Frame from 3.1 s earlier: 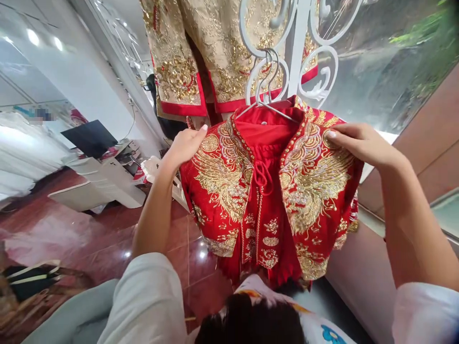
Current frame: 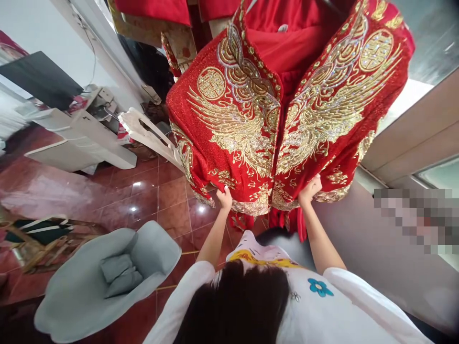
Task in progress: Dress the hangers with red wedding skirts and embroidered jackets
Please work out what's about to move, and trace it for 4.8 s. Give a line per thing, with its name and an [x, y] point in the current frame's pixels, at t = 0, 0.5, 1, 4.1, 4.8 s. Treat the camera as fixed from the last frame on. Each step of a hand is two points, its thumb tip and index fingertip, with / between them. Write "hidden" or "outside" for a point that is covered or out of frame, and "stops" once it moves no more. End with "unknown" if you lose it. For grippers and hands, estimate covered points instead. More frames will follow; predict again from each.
left hand: [224, 185]/[224, 186] [250, 215]/[250, 213] unknown
right hand: [319, 176]/[311, 184] [283, 219]/[287, 218] [285, 218]/[288, 216] [269, 208]/[270, 209] [270, 219]/[268, 228]

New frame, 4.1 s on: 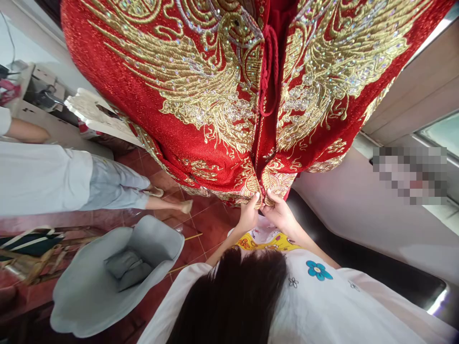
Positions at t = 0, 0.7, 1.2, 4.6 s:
left hand: [259, 192]/[250, 183] [260, 195]/[251, 188] [257, 197]/[251, 191] [255, 189]/[259, 191]
right hand: [264, 190]/[266, 191] [266, 201]/[265, 210] [258, 196]/[264, 205] [257, 190]/[257, 195]

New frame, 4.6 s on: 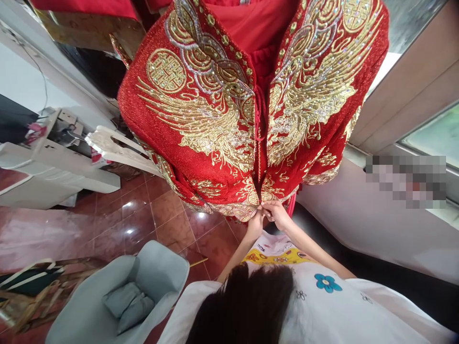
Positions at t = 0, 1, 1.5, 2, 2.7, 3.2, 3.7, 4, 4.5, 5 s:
right hand: [261, 205]/[262, 210] [258, 205]/[259, 210] [265, 218]/[267, 219] [270, 213]/[270, 215] [269, 212]/[271, 213] [267, 214]/[273, 213] [266, 210]/[273, 214] [266, 211]/[274, 216] [268, 208]/[272, 217] [269, 214]/[266, 202]

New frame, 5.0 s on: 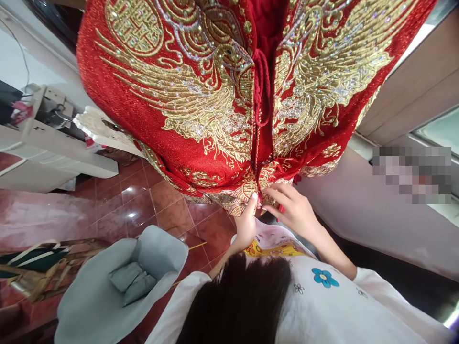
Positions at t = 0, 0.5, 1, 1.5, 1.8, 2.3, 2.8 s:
right hand: [266, 206]/[263, 194] [263, 203]/[258, 199] [268, 201]/[263, 202] [275, 204]/[274, 206] [274, 202]/[272, 203] [272, 205]/[267, 205] [271, 207]/[265, 203]

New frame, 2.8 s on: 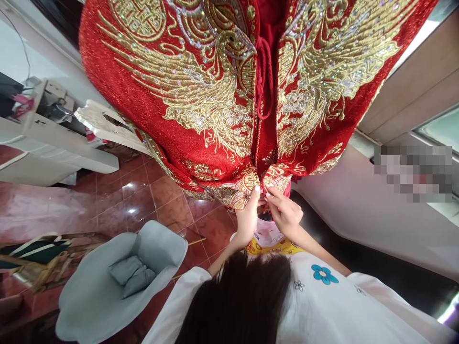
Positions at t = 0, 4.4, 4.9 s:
red jacket with gold embroidery: [264, 101] [254, 117] [246, 85]
right hand: [270, 202]/[264, 198] [281, 59]/[271, 63] unknown

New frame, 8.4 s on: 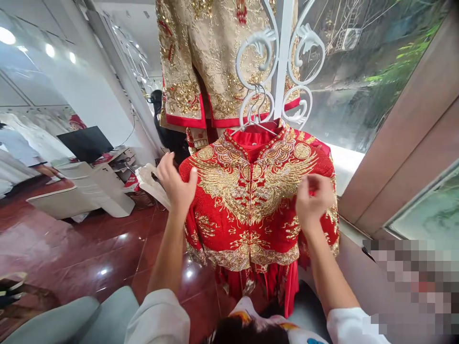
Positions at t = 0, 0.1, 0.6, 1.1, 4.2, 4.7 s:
red jacket with gold embroidery: [252, 199] [252, 199] [248, 197] [258, 194] hidden outside
left hand: [197, 167]/[186, 155] [221, 167]/[218, 148] [246, 164]/[244, 165] [227, 164]/[230, 167] unknown
right hand: [301, 176]/[301, 177] [266, 172]/[266, 180] [248, 168]/[250, 174] [244, 238]/[250, 249] unknown

